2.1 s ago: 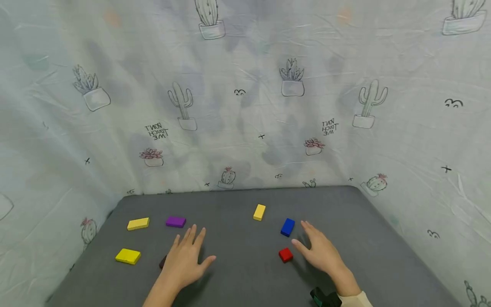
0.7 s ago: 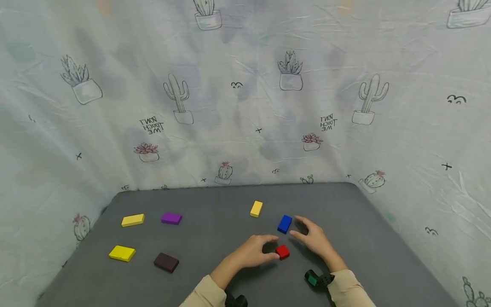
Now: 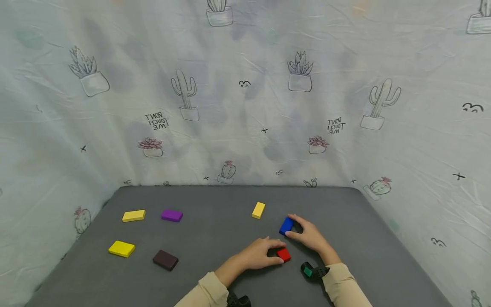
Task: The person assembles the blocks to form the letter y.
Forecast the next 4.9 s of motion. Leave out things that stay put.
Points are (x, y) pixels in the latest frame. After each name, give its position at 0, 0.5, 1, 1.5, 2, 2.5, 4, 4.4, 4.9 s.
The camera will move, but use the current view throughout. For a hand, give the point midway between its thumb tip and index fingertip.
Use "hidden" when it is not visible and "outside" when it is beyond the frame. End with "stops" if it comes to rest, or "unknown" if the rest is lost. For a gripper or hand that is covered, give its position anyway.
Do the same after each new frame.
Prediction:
small red block: (284, 255) (284, 255) (283, 256) (282, 255) (282, 253) (282, 252) (271, 252) (261, 246) (253, 243)
blue block: (286, 226) (287, 226) (286, 227) (287, 227) (288, 226) (288, 226) (281, 227) (276, 225) (267, 224)
left hand: (284, 255) (286, 257) (285, 258) (284, 257) (283, 255) (283, 253) (272, 254) (262, 248) (253, 243)
right hand: (285, 226) (285, 226) (285, 228) (286, 227) (286, 226) (287, 226) (280, 227) (275, 225) (266, 224)

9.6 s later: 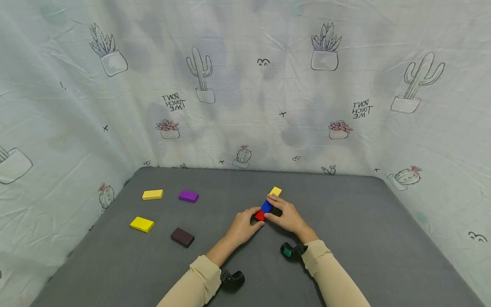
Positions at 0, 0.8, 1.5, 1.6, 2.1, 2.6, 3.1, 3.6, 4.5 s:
left hand: (260, 216) (260, 218) (260, 223) (260, 224) (242, 228) (215, 228) (178, 226) (173, 234) (180, 239)

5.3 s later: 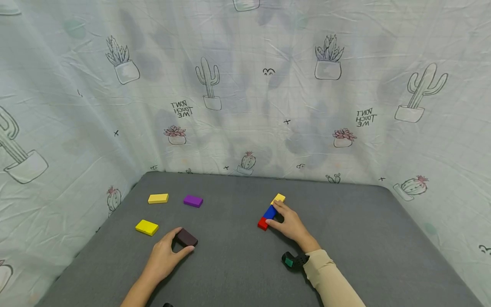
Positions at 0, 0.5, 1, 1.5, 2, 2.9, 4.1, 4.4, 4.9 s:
dark brown block: (186, 239) (191, 239) (195, 237) (216, 224) (232, 215) (249, 211) (252, 215) stops
left hand: (183, 239) (187, 238) (191, 236) (213, 224) (227, 214) (247, 210) (250, 216) stops

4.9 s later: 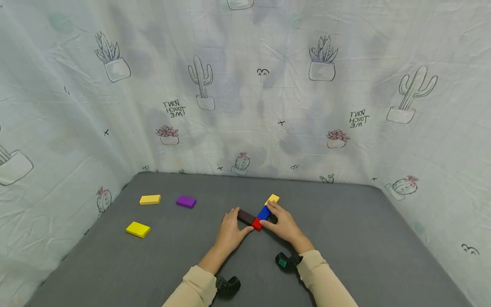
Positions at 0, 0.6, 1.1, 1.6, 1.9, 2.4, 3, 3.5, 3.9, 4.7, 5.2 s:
bright yellow block: (138, 229) (138, 229) (138, 229) (138, 229) (138, 229) (137, 228) (136, 228) (138, 228) (139, 227) (141, 226) (153, 227)
left hand: (243, 219) (232, 212) (203, 214) (158, 218) (136, 223) (130, 227) (127, 232) (128, 232) (129, 232) (132, 230) (144, 230)

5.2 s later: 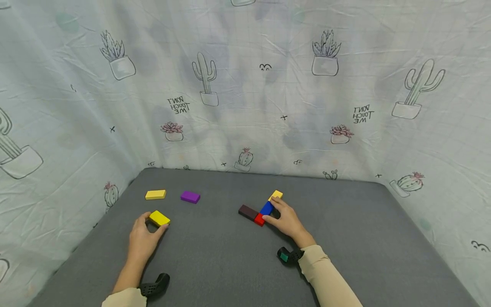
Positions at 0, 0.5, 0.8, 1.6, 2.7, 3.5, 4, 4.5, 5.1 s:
bright yellow block: (160, 219) (168, 218) (172, 215) (199, 204) (229, 200) (233, 201) stops
left hand: (151, 222) (160, 220) (164, 217) (193, 206) (225, 201) (230, 202) (231, 204) (228, 201) (216, 198)

